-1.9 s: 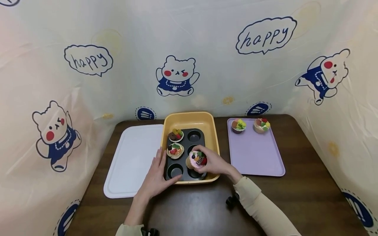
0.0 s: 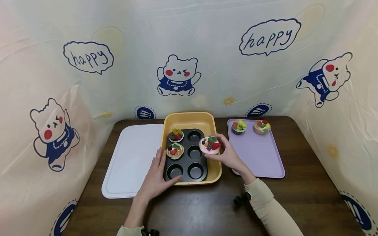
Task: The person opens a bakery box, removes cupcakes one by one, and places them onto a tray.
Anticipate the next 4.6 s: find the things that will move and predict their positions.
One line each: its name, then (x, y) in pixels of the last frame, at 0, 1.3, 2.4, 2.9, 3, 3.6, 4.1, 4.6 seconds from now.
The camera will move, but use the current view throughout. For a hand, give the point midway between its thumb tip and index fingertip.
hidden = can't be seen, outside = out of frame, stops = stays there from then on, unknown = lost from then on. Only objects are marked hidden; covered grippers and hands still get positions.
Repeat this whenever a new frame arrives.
pink frosted strawberry cupcake: (210, 146) (255, 141) (263, 141) stops
right hand: (203, 146) (247, 140) (257, 140) (259, 140) (259, 140) (258, 141) (258, 140) (252, 131)

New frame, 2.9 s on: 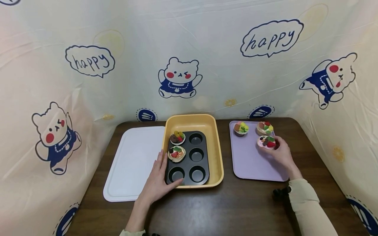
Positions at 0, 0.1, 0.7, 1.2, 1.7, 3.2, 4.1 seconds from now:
right hand: (262, 143) (262, 143) (260, 144) (261, 142) (255, 134) (181, 134) (175, 137)

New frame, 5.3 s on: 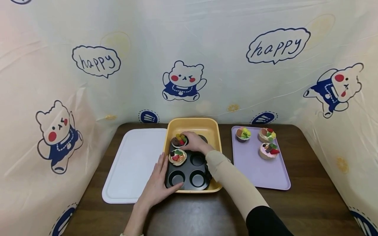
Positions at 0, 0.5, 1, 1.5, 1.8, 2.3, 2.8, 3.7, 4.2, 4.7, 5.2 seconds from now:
chocolate cupcake with fruit topping: (180, 141) (180, 140) (180, 140) (181, 140) (180, 140) (182, 136) (188, 132) (206, 129) (224, 132) (237, 137) (242, 142)
right hand: (174, 142) (174, 141) (175, 141) (175, 141) (175, 141) (177, 137) (183, 133) (201, 130) (218, 133) (231, 137) (237, 142)

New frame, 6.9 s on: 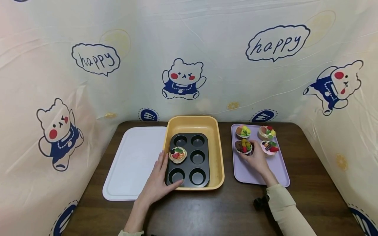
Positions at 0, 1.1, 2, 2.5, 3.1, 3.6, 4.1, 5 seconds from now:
right hand: (240, 148) (237, 140) (218, 141) (199, 145) (179, 149) (170, 151) (169, 152) (173, 155)

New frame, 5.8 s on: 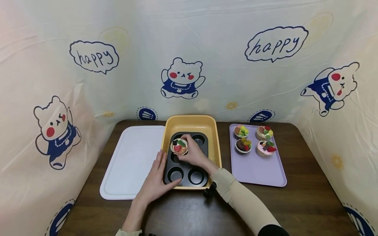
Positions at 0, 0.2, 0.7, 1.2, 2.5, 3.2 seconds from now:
cream cupcake with berries and green leaf: (179, 146) (180, 145) (182, 139) (191, 137) (221, 144) (243, 152)
right hand: (173, 147) (174, 145) (175, 140) (185, 137) (213, 144) (237, 153)

